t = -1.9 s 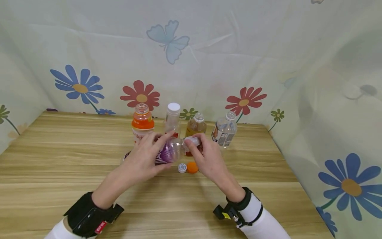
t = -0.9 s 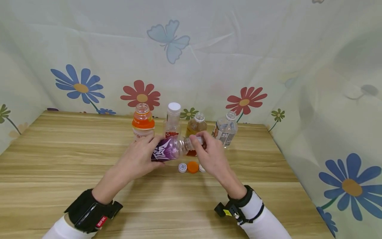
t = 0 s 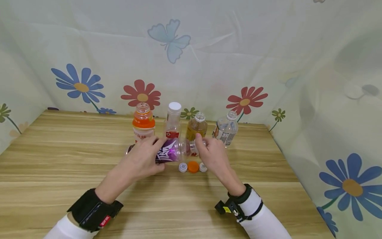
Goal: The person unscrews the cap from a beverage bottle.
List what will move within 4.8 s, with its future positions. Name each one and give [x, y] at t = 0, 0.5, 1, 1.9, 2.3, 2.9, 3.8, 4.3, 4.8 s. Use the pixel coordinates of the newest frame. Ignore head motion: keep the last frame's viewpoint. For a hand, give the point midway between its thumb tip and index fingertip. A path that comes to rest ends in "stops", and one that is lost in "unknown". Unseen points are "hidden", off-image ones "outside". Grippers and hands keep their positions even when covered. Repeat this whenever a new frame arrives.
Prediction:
right hand: [202, 144] [203, 144] [203, 144] [203, 145] [203, 145] [203, 146] [197, 143] [195, 141] [194, 138]

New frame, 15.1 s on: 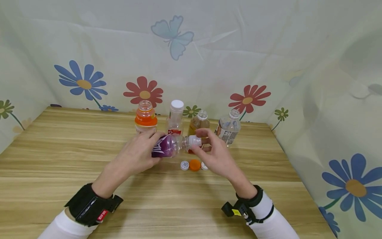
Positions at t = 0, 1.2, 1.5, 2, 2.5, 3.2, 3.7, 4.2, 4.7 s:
purple label bottle: [159, 147] [158, 141] [154, 138] [142, 133] [121, 113] [110, 114] [111, 116] [113, 119] [112, 120]
translucent white bottle cap: [195, 141] [200, 138] [202, 141] [204, 149] [208, 156] [212, 164] [212, 164] [212, 164] hidden
left hand: [168, 147] [165, 143] [162, 141] [154, 134] [128, 115] [117, 112] [114, 115] stops
right hand: [196, 139] [200, 136] [202, 140] [203, 147] [209, 155] [215, 161] [217, 161] [215, 163] [212, 160]

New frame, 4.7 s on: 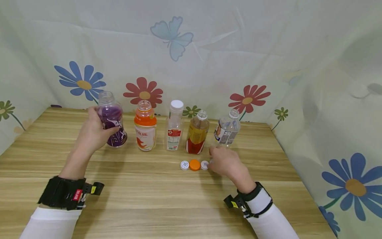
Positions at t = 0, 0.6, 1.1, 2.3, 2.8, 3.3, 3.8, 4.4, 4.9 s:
left hand: [113, 116] [110, 112] [111, 108] [131, 113] [140, 120] [142, 125] stops
right hand: [212, 160] [208, 153] [202, 147] [195, 133] [189, 125] [183, 115] [178, 109] [176, 109] [175, 111]

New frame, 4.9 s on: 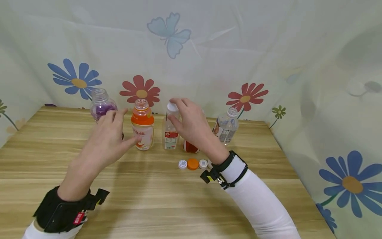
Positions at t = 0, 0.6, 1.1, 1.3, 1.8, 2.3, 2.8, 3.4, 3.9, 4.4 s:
clear bottle with red label and white cap: [172, 126] [173, 129] [168, 135] [167, 138] [163, 139] [161, 139] [159, 141] [159, 144] stops
left hand: [139, 124] [145, 128] [154, 136] [156, 140] [162, 142] [161, 142] [159, 143] [160, 144] stops
right hand: [173, 109] [177, 110] [182, 114] [182, 117] [187, 119] [187, 120] [190, 126] [198, 139] [201, 142] [201, 141]

